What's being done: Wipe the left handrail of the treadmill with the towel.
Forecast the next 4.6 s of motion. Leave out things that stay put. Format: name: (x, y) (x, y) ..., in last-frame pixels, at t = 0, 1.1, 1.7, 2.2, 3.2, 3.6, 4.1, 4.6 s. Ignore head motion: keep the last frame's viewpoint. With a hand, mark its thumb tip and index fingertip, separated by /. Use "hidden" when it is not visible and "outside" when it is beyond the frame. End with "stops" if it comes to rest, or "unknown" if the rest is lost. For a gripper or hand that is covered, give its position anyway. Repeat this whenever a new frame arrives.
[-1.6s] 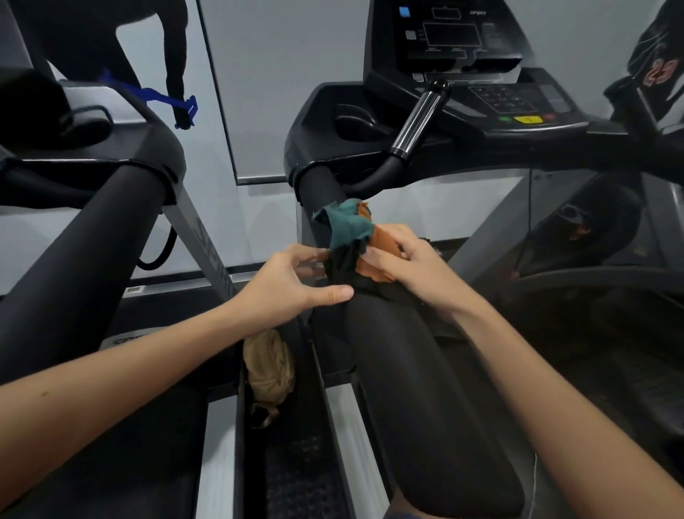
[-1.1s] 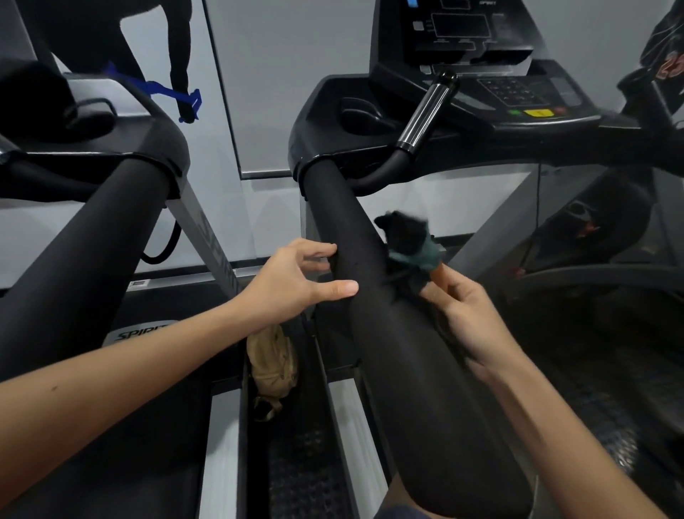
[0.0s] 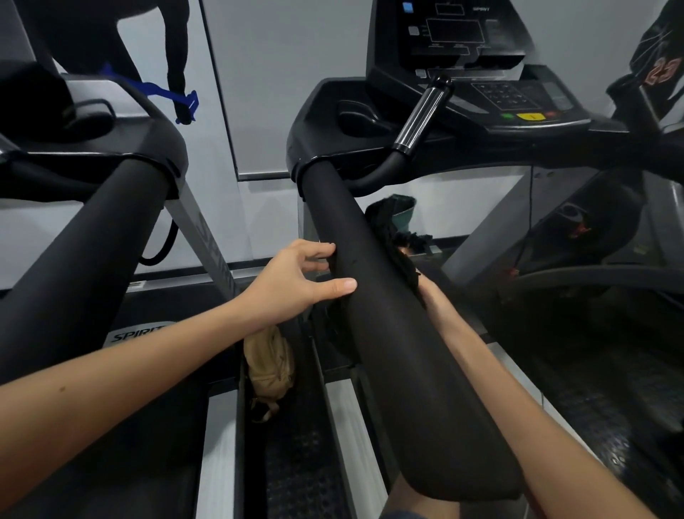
orange, teal and dark green towel: (395, 231) (384, 275) (392, 285) (380, 216) (380, 246) (358, 253) (360, 230) (368, 253)
left hand: (356, 283)/(337, 242) (348, 297)/(340, 248) (348, 291)/(335, 242) (350, 290)/(335, 243) (339, 277)/(337, 253) (334, 245)/(334, 212) (361, 233)/(372, 221) (373, 252)/(358, 224)
right hand: (397, 259)/(383, 249) (377, 285)/(384, 283) (400, 295)/(395, 297) (377, 230)/(375, 251) (372, 241)/(373, 255) (384, 199)/(365, 186) (419, 238)/(405, 226) (397, 264)/(379, 267)

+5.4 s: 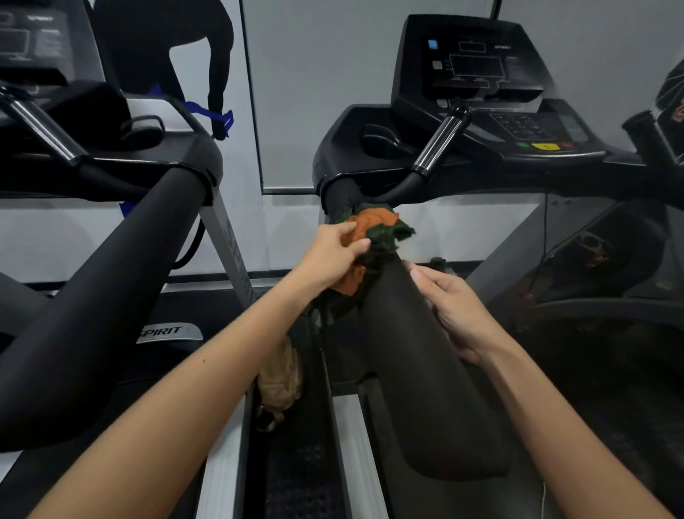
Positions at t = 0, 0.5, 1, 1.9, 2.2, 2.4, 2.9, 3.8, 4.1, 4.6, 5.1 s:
orange, teal and dark green towel: (370, 240) (375, 295) (361, 303) (379, 340) (361, 281) (388, 326) (364, 292) (368, 348) (405, 341) (385, 387) (366, 323)
left hand: (370, 236)/(360, 223) (385, 304)/(368, 278) (361, 299)/(360, 289) (373, 352)/(377, 329) (365, 290)/(357, 250) (390, 343)/(391, 286) (351, 303)/(364, 278) (367, 359)/(370, 336) (396, 344)/(417, 303) (382, 383)/(386, 355) (369, 327)/(367, 302)
right hand: (408, 270)/(386, 265) (406, 271)/(385, 270) (425, 290)/(408, 272) (420, 293)/(403, 277) (428, 303)/(409, 283) (432, 318)/(413, 299) (431, 316)/(417, 300) (433, 316)/(411, 296) (427, 318)/(411, 321) (435, 318)/(410, 297) (433, 314)/(411, 299)

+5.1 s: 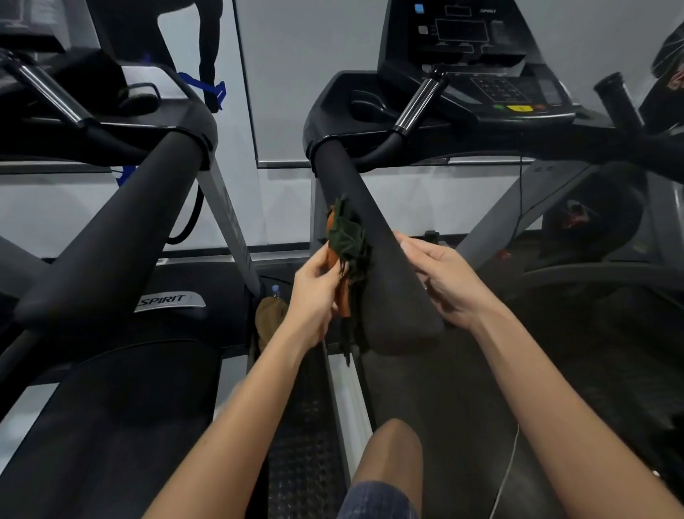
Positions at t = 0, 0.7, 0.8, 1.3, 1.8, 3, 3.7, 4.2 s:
orange, teal and dark green towel: (345, 257) (381, 301) (380, 302) (351, 282) (374, 281) (379, 241) (370, 229) (404, 222)
left hand: (347, 258)/(347, 240) (382, 317)/(393, 276) (379, 307)/(392, 272) (351, 268)/(353, 248) (371, 322)/(373, 254) (391, 254)/(383, 223) (329, 241)/(347, 228) (344, 223)/(339, 205)
right hand: (399, 243)/(382, 234) (395, 243)/(376, 249) (393, 242)/(375, 249) (401, 244)/(385, 232) (403, 291)/(380, 257) (394, 247)/(387, 229) (365, 237)/(362, 201) (395, 236)/(386, 250)

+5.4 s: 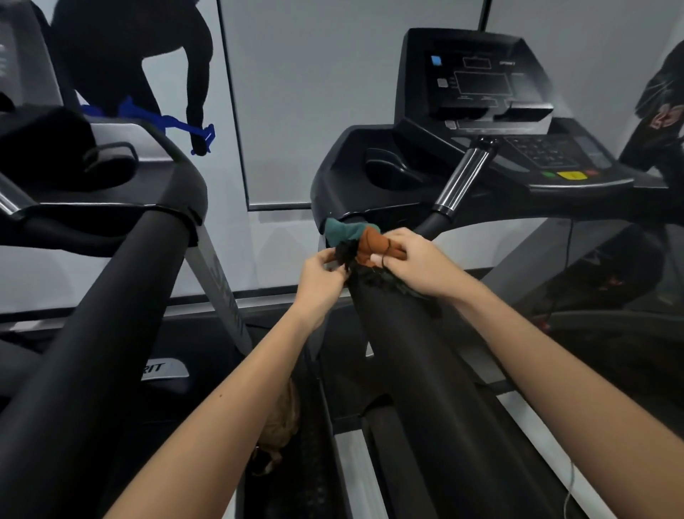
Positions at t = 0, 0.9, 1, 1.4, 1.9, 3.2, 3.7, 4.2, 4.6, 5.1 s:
orange, teal and dark green towel: (366, 246) (403, 273) (378, 285) (375, 264) (396, 276) (335, 231) (401, 280) (399, 300) (371, 250) (358, 221)
left hand: (348, 265)/(348, 250) (349, 275)/(345, 256) (343, 274)/(350, 263) (347, 246)/(351, 221) (412, 295)/(405, 282) (340, 236)/(350, 236) (417, 291)/(398, 269) (411, 319)/(392, 278) (367, 263)/(357, 245) (356, 233)/(349, 223)
right hand: (371, 255)/(370, 252) (400, 300)/(388, 281) (381, 313)/(373, 264) (380, 241)/(371, 214) (442, 272)/(423, 259) (396, 259)/(379, 250) (450, 263)/(432, 249) (413, 316)/(406, 275) (378, 256)/(372, 237) (364, 225)/(358, 217)

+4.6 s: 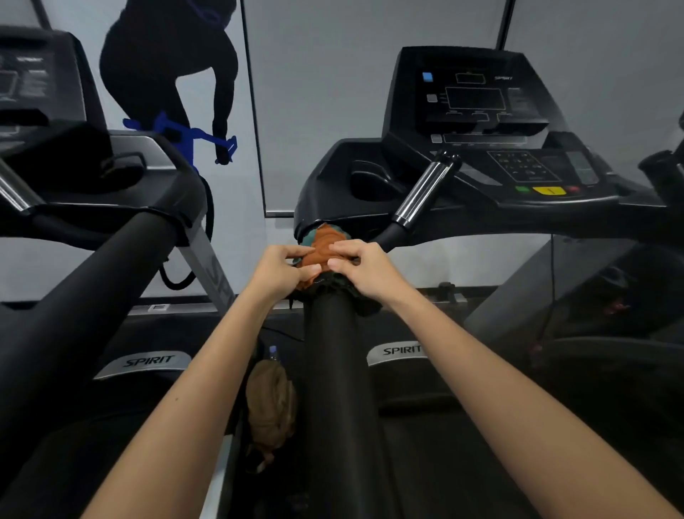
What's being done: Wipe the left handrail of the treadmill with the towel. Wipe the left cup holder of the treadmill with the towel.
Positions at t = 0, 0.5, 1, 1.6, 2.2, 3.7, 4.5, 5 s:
orange, teal and dark green towel: (325, 255) (321, 228) (323, 228) (367, 156) (348, 193) (363, 204) (365, 204) (360, 201)
left hand: (318, 267)/(315, 250) (318, 239)/(315, 229) (318, 242)/(314, 229) (360, 166)/(348, 152) (328, 182)/(325, 179) (335, 177)/(326, 163) stops
right hand: (327, 260)/(328, 243) (324, 232)/(322, 224) (331, 234)/(330, 229) (377, 150)/(369, 146) (347, 205)/(349, 204) (376, 218)/(373, 228) (373, 219)/(373, 230) (365, 215)/(369, 223)

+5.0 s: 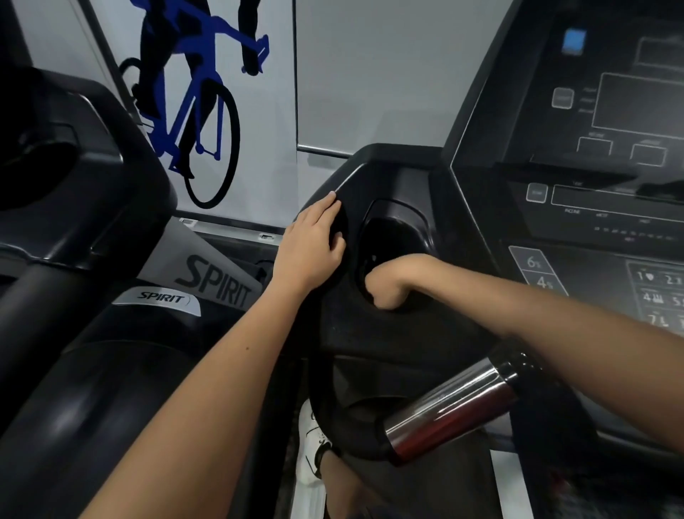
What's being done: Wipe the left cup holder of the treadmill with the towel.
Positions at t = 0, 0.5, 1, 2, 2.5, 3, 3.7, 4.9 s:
orange, teal and dark green towel: (373, 263) (386, 256) (371, 273) (366, 276) (389, 250) (387, 276) (393, 258) (379, 270)
right hand: (372, 297)/(379, 299) (383, 291)/(376, 290) (355, 281)/(358, 264) (364, 289)/(356, 245) (402, 281)/(390, 252) (409, 299)/(400, 315) (371, 296)/(374, 297) (368, 295)/(358, 281)

